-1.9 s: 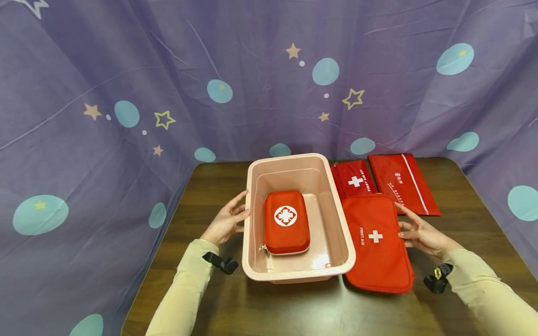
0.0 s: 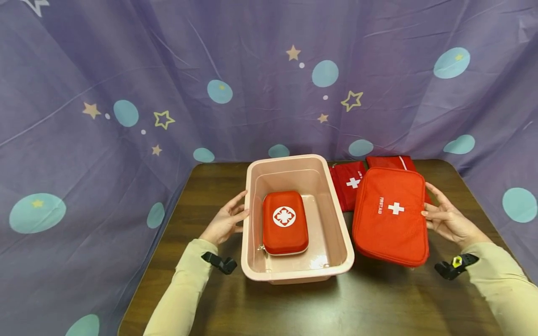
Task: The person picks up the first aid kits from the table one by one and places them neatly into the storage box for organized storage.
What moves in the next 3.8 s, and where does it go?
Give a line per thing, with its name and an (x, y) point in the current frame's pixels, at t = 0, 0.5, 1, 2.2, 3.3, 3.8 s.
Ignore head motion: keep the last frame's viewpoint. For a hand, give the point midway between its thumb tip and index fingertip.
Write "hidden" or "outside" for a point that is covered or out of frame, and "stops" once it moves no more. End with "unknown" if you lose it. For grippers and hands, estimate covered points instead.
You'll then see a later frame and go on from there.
large red zippered first aid bag: (391, 215) (394, 214) (397, 210) (390, 200) (379, 188) (361, 184)
right hand: (417, 198) (421, 196) (425, 192) (417, 180) (406, 166) (388, 162)

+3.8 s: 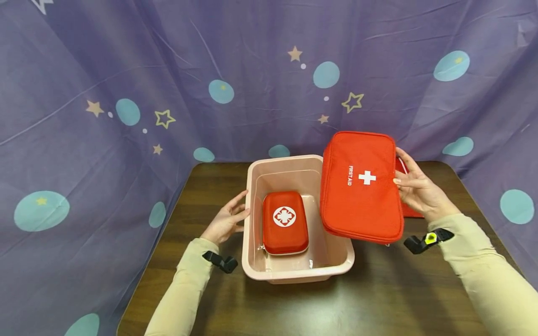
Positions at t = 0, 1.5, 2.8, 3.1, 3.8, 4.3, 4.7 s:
large red zippered first aid bag: (361, 185) (302, 187) (283, 202) (283, 202) (282, 207) (283, 215) (283, 218)
right hand: (388, 164) (323, 163) (298, 175) (297, 176) (295, 180) (292, 187) (291, 191)

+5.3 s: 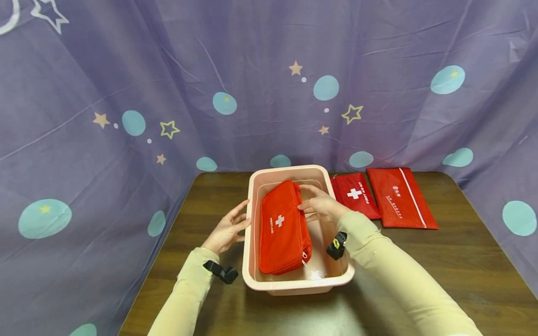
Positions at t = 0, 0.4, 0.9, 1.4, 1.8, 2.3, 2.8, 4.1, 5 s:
large red zippered first aid bag: (282, 226) (283, 226) (288, 229) (292, 236) stops
right hand: (293, 196) (297, 193) (301, 192) (302, 188) (312, 183) (325, 187) (334, 192) (349, 211) (358, 205)

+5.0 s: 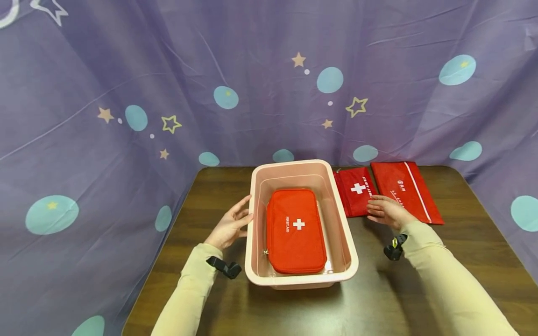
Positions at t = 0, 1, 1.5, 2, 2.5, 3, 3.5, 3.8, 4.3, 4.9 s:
right hand: (362, 199) (357, 198) (354, 201) (351, 202) (354, 199) (357, 194) (361, 192) (361, 193) (363, 194) (363, 199)

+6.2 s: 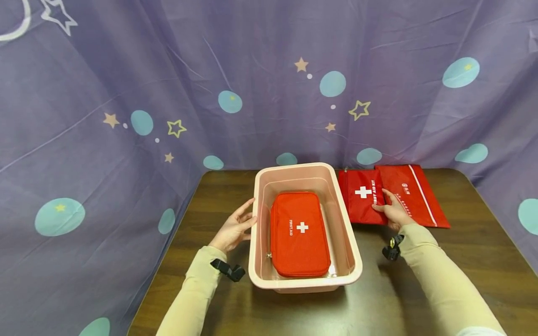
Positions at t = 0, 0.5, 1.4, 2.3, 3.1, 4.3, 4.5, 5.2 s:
small red first aid pouch with white cross: (361, 194) (364, 190) (363, 180) (368, 167) (368, 155) (333, 158) (324, 161) (299, 181)
right hand: (370, 196) (372, 191) (373, 180) (379, 168) (381, 157) (346, 159) (338, 162) (312, 181)

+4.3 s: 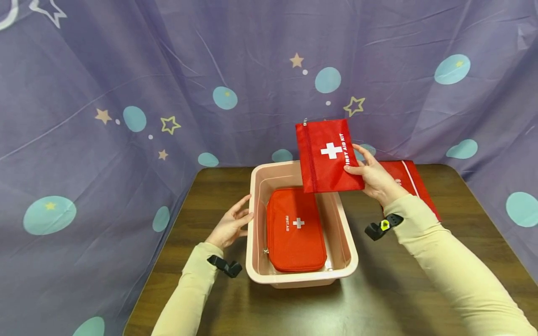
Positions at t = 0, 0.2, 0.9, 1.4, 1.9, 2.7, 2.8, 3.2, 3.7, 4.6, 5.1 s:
small red first aid pouch with white cross: (329, 154) (320, 158) (296, 177) (291, 191) (290, 199) (288, 211) (288, 211) (288, 212) (287, 213) (288, 219) (288, 219)
right hand: (342, 155) (333, 159) (308, 177) (302, 189) (299, 195) (296, 205) (295, 206) (296, 204) (298, 199) (313, 191) (322, 190)

